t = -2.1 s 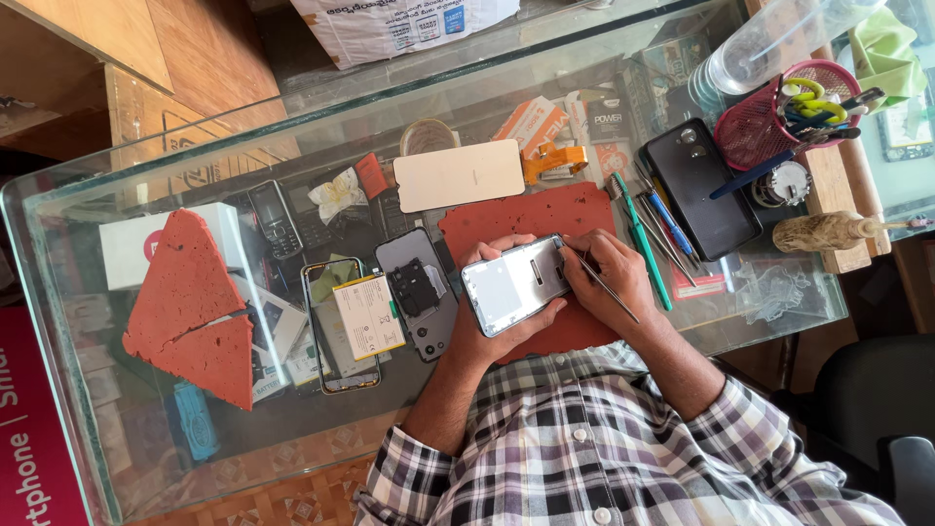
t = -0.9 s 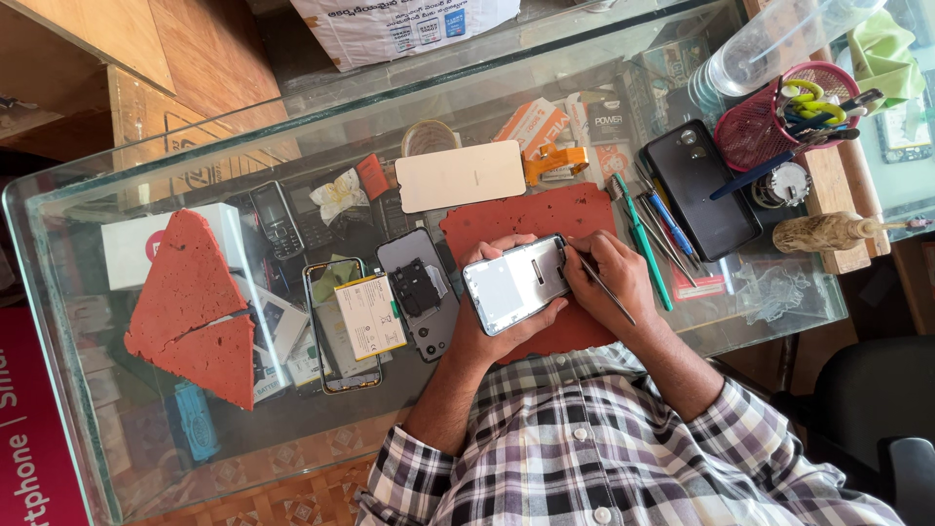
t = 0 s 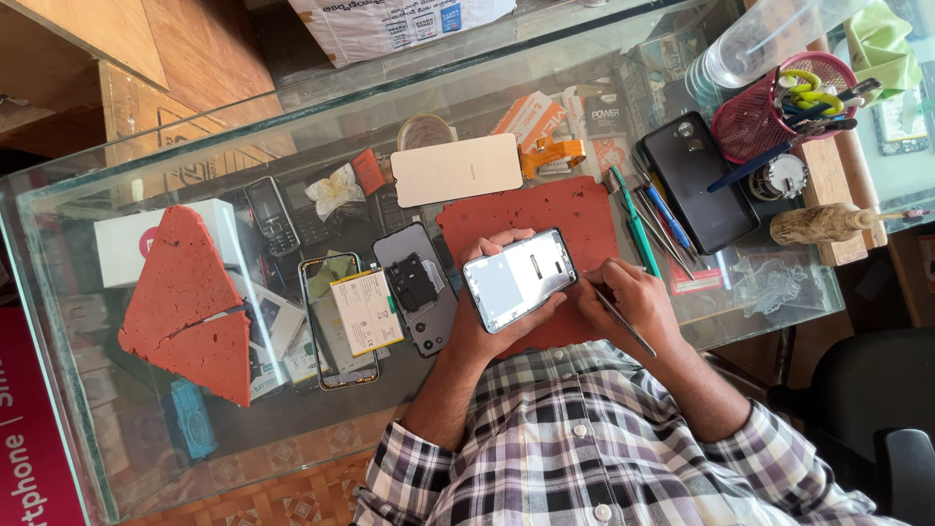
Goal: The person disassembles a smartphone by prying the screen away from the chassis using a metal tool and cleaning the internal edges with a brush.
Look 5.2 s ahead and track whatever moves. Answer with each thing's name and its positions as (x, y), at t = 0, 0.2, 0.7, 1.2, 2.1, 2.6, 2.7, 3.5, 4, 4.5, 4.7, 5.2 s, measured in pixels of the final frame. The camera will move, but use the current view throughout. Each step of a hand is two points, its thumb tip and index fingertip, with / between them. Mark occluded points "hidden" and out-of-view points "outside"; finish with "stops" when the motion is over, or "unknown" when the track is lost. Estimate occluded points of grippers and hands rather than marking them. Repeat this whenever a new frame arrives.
silver smartphone chassis: (520, 281) (521, 281) (517, 280) (516, 282) (531, 292) (544, 303) (539, 298) (538, 295) (536, 295) (538, 296) (542, 299) (547, 304)
metal tweezers: (622, 320) (626, 329) (601, 284) (598, 283) (627, 317) (636, 328) (635, 328) (624, 333) stops
left hand: (563, 297)/(505, 240) (563, 299)/(509, 245) (564, 301)/(501, 234) (564, 300)/(504, 241) (570, 306)/(525, 267) (577, 310)/(539, 290) (574, 309)/(532, 277) (573, 309)/(530, 272) (573, 307)/(531, 273) (575, 306)/(532, 275) (575, 304)/(533, 278) (580, 306)/(542, 286)
right hand: (582, 289)/(593, 286) (585, 296)/(599, 294) (565, 247)/(574, 243) (556, 257)/(562, 245) (583, 287)/(593, 285) (588, 292)/(596, 290) (592, 291)/(598, 287) (585, 293)/(593, 283) (585, 295)/(594, 291) stops

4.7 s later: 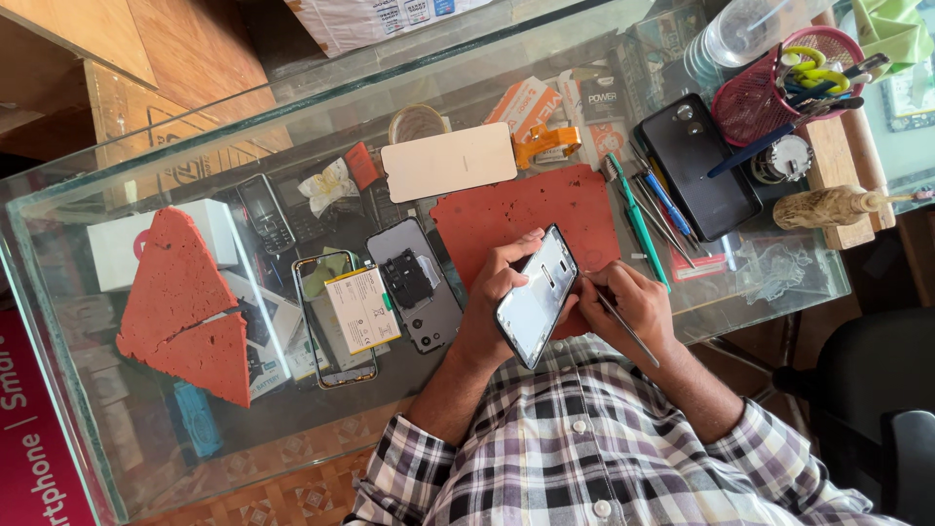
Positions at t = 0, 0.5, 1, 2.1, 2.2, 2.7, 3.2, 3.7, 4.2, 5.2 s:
silver smartphone chassis: (538, 297) (542, 302) (544, 302) (536, 295) (537, 295) (537, 298) (539, 299) (540, 300) (538, 299) (517, 281)
metal tweezers: (627, 326) (628, 327) (630, 329) (628, 326) (625, 323) (628, 326) (632, 327) (634, 322) (633, 322) (610, 276)
left hand: (572, 300)/(528, 276) (577, 302)/(536, 285) (576, 303)/(533, 291) (576, 301)/(530, 273) (574, 299)/(533, 275) (574, 299)/(531, 277) (574, 303)/(533, 283) (576, 303)/(533, 284) (573, 304)/(532, 282) (562, 303)/(507, 247)
right hand: (585, 286)/(595, 281) (586, 285)/(596, 283) (587, 285)/(597, 285) (583, 282)/(593, 278) (584, 284)/(591, 277) (584, 286)/(595, 284) (586, 289)/(599, 289) (587, 283)/(597, 285) (585, 284)/(598, 286) (566, 245)/(573, 238)

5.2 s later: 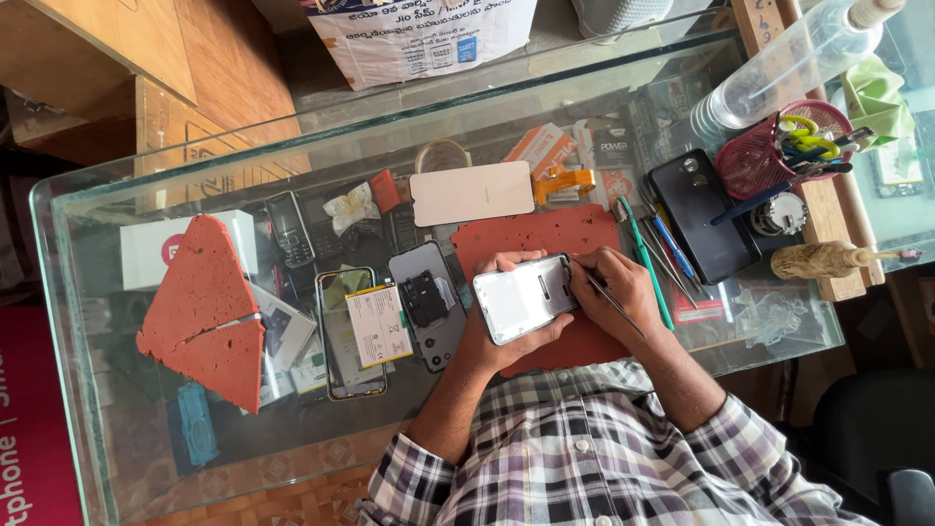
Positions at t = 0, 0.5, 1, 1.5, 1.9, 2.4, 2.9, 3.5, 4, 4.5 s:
metal tweezers: (612, 301) (611, 303) (617, 319) (612, 312) (613, 309) (611, 306) (610, 308) (618, 310) (630, 288) (620, 269)
left hand: (568, 322)/(519, 265) (569, 322)/(521, 268) (570, 322)/(524, 266) (569, 322)/(524, 267) (570, 323)/(527, 267) (570, 321)/(523, 266) (568, 320)/(521, 265) (568, 321)/(523, 266) (568, 316)/(508, 246) (568, 318)/(510, 251)
right hand: (572, 269)/(579, 263) (570, 272)/(579, 267) (576, 287)/(590, 285) (572, 275)/(580, 272) (573, 275)/(583, 271) (572, 273)/(580, 269) (570, 277)/(581, 275) (574, 284)/(576, 264) (591, 276)/(590, 261) (592, 267)/(592, 256)

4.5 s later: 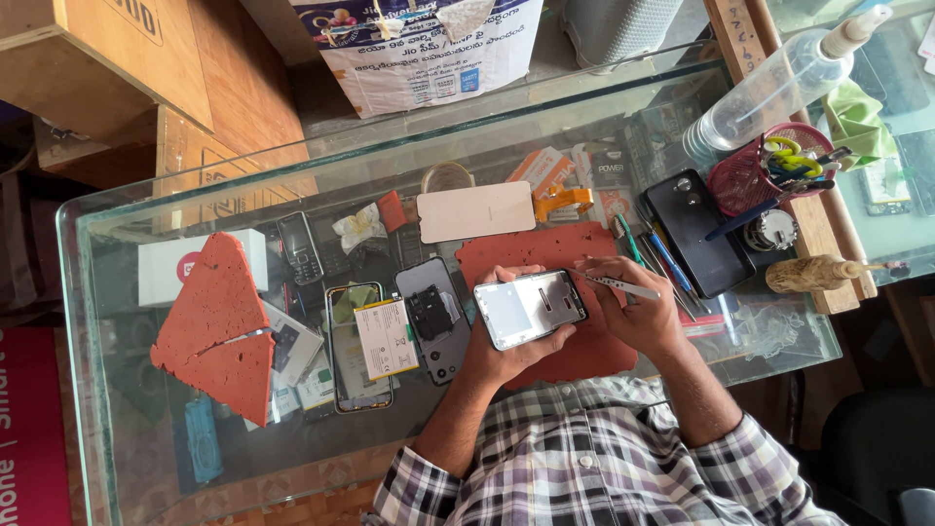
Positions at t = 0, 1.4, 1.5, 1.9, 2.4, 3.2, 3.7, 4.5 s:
metal tweezers: (619, 285) (614, 294) (615, 299) (604, 268) (605, 282) (604, 293) (622, 322) (607, 277)
left hand: (569, 332)/(513, 268) (571, 338)/(523, 283) stops
right hand: (592, 282)/(591, 272) (589, 291)/(594, 281) (590, 295)/(594, 284) (588, 274)/(589, 265) (590, 291)/(591, 278) (594, 302)/(594, 290) (605, 324)/(602, 309) (580, 284)/(581, 277)

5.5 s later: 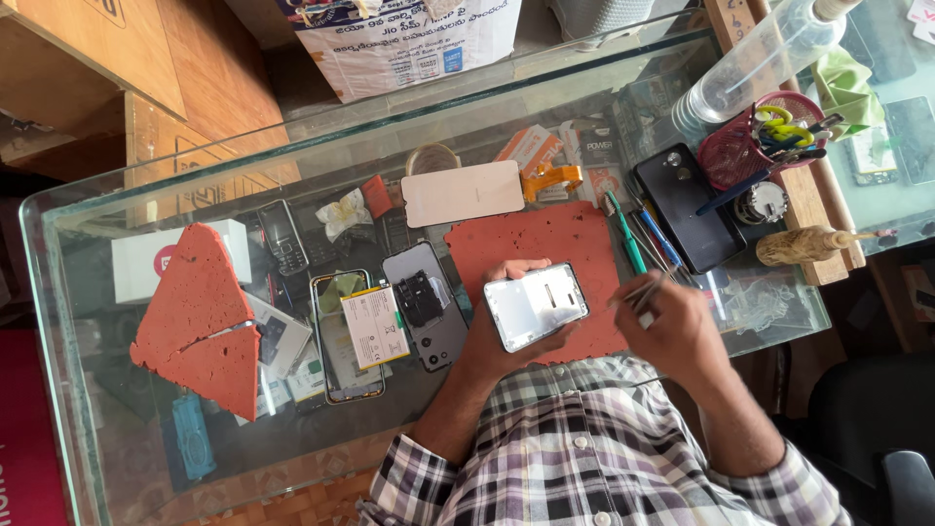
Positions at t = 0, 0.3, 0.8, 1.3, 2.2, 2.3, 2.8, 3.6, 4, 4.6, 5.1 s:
metal tweezers: (643, 292) (589, 251) (605, 251) stops
green toothbrush: (633, 250) (633, 250) (642, 237) (596, 269) (600, 278) (591, 269) (592, 274) (583, 265) (585, 264) (657, 259) (649, 253)
left hand: (571, 332)/(528, 271) (571, 326)/(522, 267) (566, 328)/(545, 269) (566, 320)/(515, 258) (564, 326)/(518, 264) (565, 324)/(514, 262) (566, 320)/(505, 256) (561, 318)/(511, 256) (559, 323)/(522, 263) stops
right hand: (620, 305)/(619, 297) (592, 271)/(614, 250) (644, 256)/(657, 245) (607, 294)/(584, 263) (616, 318)/(590, 277) (598, 310)/(579, 265) (601, 319)/(580, 268) (599, 308)/(579, 260) (601, 305)/(577, 257) (655, 312)/(660, 259) (780, 263)/(849, 244)

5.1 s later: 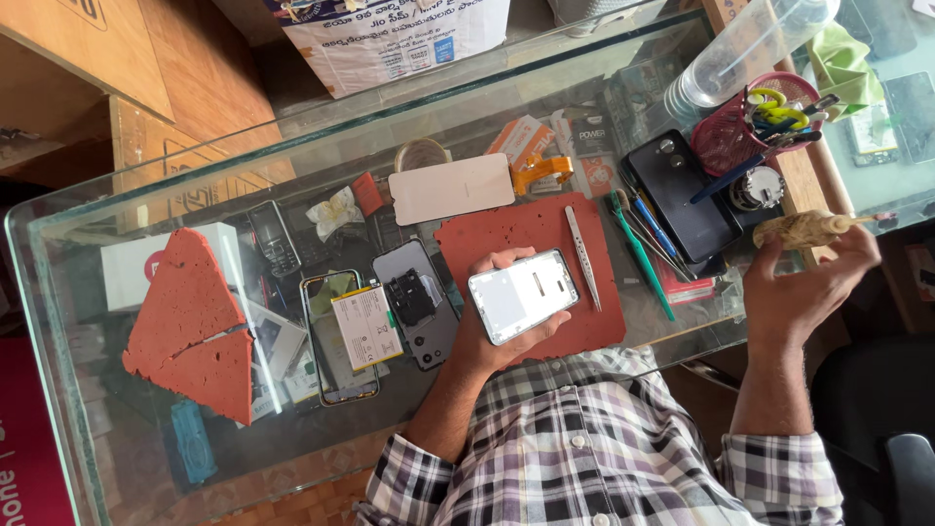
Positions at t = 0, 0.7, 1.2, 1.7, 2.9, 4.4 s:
metal tweezers: (581, 256) (581, 256) (581, 256) (581, 256) (581, 256) (620, 290)
crusty beige dropper bottle: (802, 231) (643, 287) (638, 289) (641, 292) (803, 226) (803, 226)
right hand: (773, 251)/(842, 230) (631, 302)/(645, 264) (622, 302)/(636, 267) (625, 306)/(638, 270) (618, 261)/(634, 251) (565, 272)/(570, 253)

